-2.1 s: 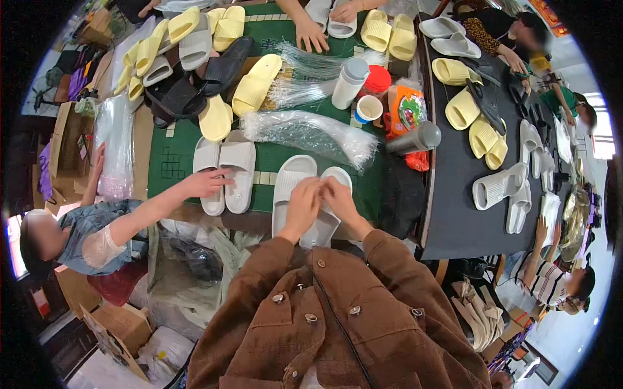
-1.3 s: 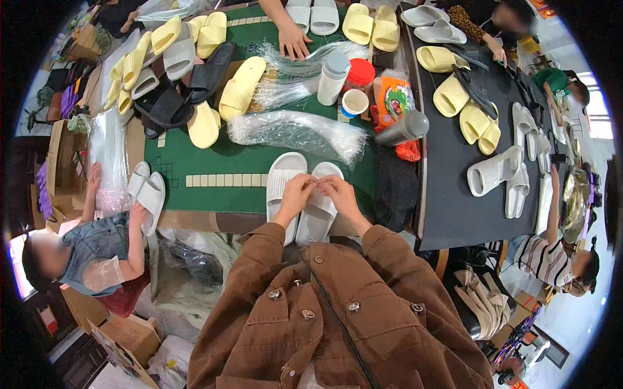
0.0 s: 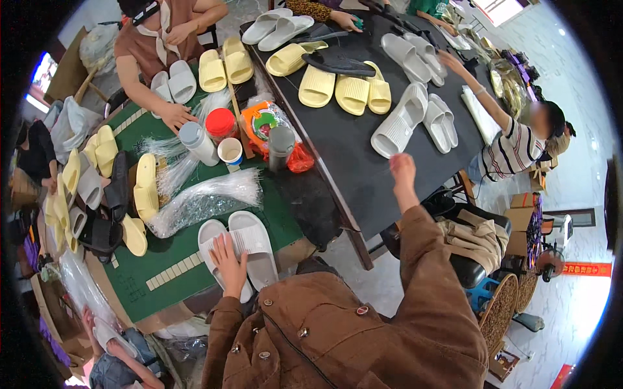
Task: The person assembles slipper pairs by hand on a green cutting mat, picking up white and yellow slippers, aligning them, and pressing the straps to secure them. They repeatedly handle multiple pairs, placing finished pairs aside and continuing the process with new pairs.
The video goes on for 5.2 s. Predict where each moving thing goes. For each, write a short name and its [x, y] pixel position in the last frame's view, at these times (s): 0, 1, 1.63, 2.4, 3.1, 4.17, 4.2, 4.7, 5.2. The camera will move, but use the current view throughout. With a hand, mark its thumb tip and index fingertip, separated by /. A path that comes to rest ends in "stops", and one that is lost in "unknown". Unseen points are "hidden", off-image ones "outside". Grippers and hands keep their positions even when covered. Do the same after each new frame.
pair of white slippers: [239, 252] [231, 254] [149, 290] [147, 298] stops
white ribbed slipper: [399, 120] [361, 202] [351, 213] [239, 243] [233, 255] [204, 270] [203, 269] [210, 264] [223, 260]
white ribbed slipper: hidden [401, 198] [391, 205] [280, 254] [280, 248] [253, 252] [254, 251] [249, 244] [250, 243]
thin clear plastic tie: hidden hidden hidden hidden hidden [297, 219] [301, 217] [276, 204] [282, 204]
left hand: [244, 253]/[228, 235] [243, 258]/[224, 252] [153, 289]/[146, 289] [230, 254]/[197, 248] [248, 252]/[227, 237] [203, 267]/[199, 244] [201, 267]/[199, 245] [217, 258]/[209, 236] [236, 257]/[231, 235]
right hand: [402, 154]/[397, 155] [369, 196]/[373, 204] [353, 209]/[357, 211] [257, 251]/[255, 246] [280, 265]/[280, 263] [269, 257]/[270, 256] [270, 257]/[272, 256] [262, 250]/[264, 249] [269, 243]/[266, 243]

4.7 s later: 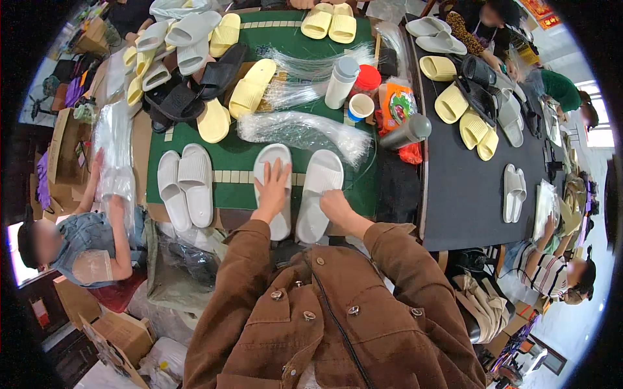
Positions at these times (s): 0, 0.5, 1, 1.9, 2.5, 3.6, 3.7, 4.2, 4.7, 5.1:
white ribbed slipper: [274, 191] [291, 194] [291, 192] [291, 192] [291, 192] [290, 190] stops
thin clear plastic tie: [364, 175] [374, 177] [339, 199] [383, 187] [320, 231] [307, 205] [307, 204] [311, 208] [308, 201] [314, 202]
left hand: [281, 189]/[290, 165] [302, 198]/[311, 176] [332, 222]/[336, 213] [290, 224]/[292, 218] [295, 235]/[293, 234] [310, 204]/[297, 189] [311, 201]/[297, 189] [321, 211]/[304, 191] [311, 195]/[302, 193] [311, 194]/[302, 187]
right hand: [327, 207]/[329, 206] [341, 204]/[339, 202] [346, 186]/[337, 184] [385, 193]/[375, 191] [353, 216]/[351, 213] [315, 201]/[316, 192] [314, 200]/[315, 191] [318, 193]/[318, 188] [309, 204]/[311, 196] [315, 209]/[316, 196]

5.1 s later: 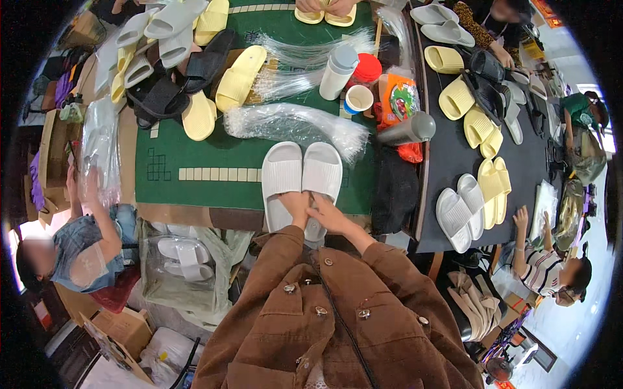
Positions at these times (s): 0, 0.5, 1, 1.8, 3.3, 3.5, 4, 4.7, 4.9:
white ribbed slipper: [320, 188] [320, 190] [318, 195] [312, 197] [315, 198] [315, 198] [316, 198] [323, 199] [324, 201]
thin clear plastic tie: [308, 198] [308, 166] [301, 161] [305, 164] [305, 171] [305, 171] [306, 170] [303, 175] [304, 176]
left hand: [305, 189]/[296, 182] [304, 195]/[296, 192] [302, 201]/[296, 184] [286, 212]/[281, 204] [301, 170]/[303, 170] [300, 170]/[303, 170] [303, 173]/[305, 173] [300, 176]/[300, 180] [299, 177]/[299, 181]
right hand: [309, 207]/[310, 192] [309, 161]/[313, 164] [303, 160]/[301, 155] [315, 154]/[312, 153] [312, 170]/[312, 167] [312, 170]/[312, 167] [312, 172]/[311, 169] [310, 176]/[310, 174] [311, 177]/[311, 176]

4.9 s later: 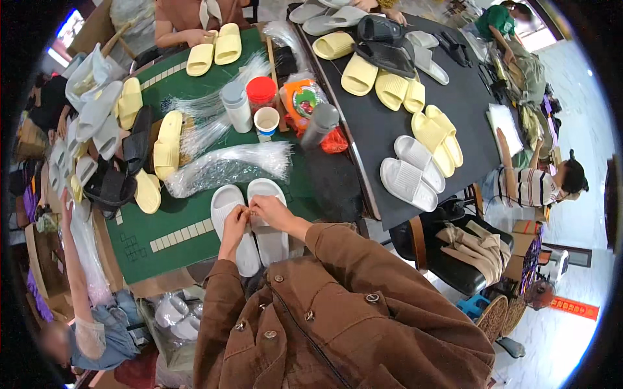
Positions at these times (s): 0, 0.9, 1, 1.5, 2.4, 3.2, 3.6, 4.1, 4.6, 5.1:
white ribbed slipper: [234, 229] [237, 224] [234, 226] [160, 262] [154, 281] stops
white ribbed slipper: [269, 223] [272, 216] [267, 218] [182, 244] [161, 255] stops
pair of white slippers: [413, 174] [414, 175] [411, 172] [408, 177] [256, 216] [259, 219] stops
left hand: [246, 210]/[248, 214] [287, 237]/[293, 219] [283, 235]/[289, 221] [183, 254]/[194, 242] [208, 229]/[203, 220] [257, 234]/[243, 212] unknown
right hand: [254, 206]/[255, 205] [430, 184]/[436, 174] [427, 183]/[432, 171] [418, 179]/[419, 173] [256, 220]/[262, 211] [284, 170]/[286, 167] [285, 175]/[280, 171] [279, 173]/[281, 173] [290, 171]/[290, 171] [291, 167]/[295, 169]

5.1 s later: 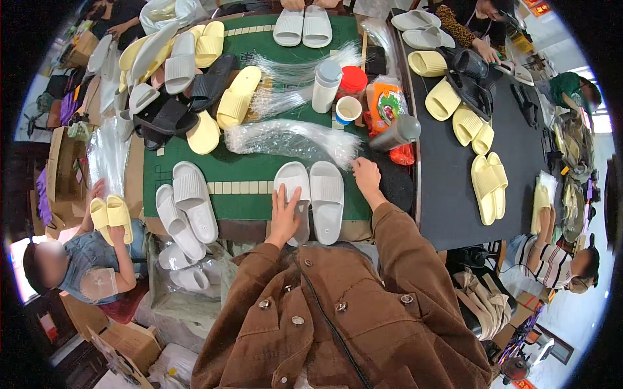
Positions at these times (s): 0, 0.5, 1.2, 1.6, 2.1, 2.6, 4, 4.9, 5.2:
thin clear plastic tie: [352, 160] [360, 157] [404, 173] [453, 202] [346, 208] [280, 209] [311, 219] [315, 215] [312, 210]
left hand: [295, 215]/[299, 189] [296, 215]/[300, 189] [296, 215]/[300, 188] [295, 215]/[299, 188] [313, 207]/[318, 204] [254, 188]/[264, 185] [299, 226]/[303, 224] [321, 215]/[294, 198] [317, 206]/[295, 198]
right hand: [354, 162]/[355, 165] [370, 158]/[366, 157] [451, 194]/[449, 188] [491, 218]/[491, 214] [389, 219]/[384, 221] [370, 226]/[363, 228] [319, 212]/[318, 211] [319, 203]/[319, 199] [319, 203]/[317, 201]

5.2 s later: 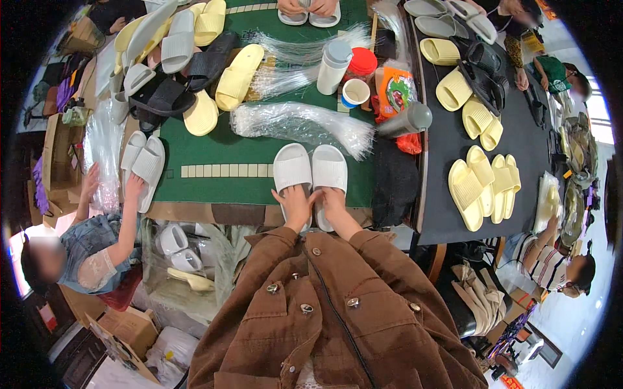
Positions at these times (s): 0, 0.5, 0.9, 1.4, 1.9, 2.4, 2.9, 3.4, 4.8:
thin clear plastic tie: [313, 194] [320, 194] [328, 160] [314, 159] [308, 153] [311, 160] [310, 156] [310, 162] [311, 162]
left hand: [318, 191]/[296, 182] [318, 187]/[303, 180] [317, 189]/[306, 187] [316, 191]/[307, 193] [313, 193]/[307, 195] [314, 197]/[305, 189] [309, 163]/[308, 155] [305, 165]/[306, 163] [308, 166]/[306, 164]
right hand: [321, 187]/[319, 186] [324, 195]/[318, 196] [335, 154]/[337, 153] [319, 155]/[321, 157] [312, 154]/[310, 150] [316, 155]/[314, 155] [313, 161]/[311, 159] stops

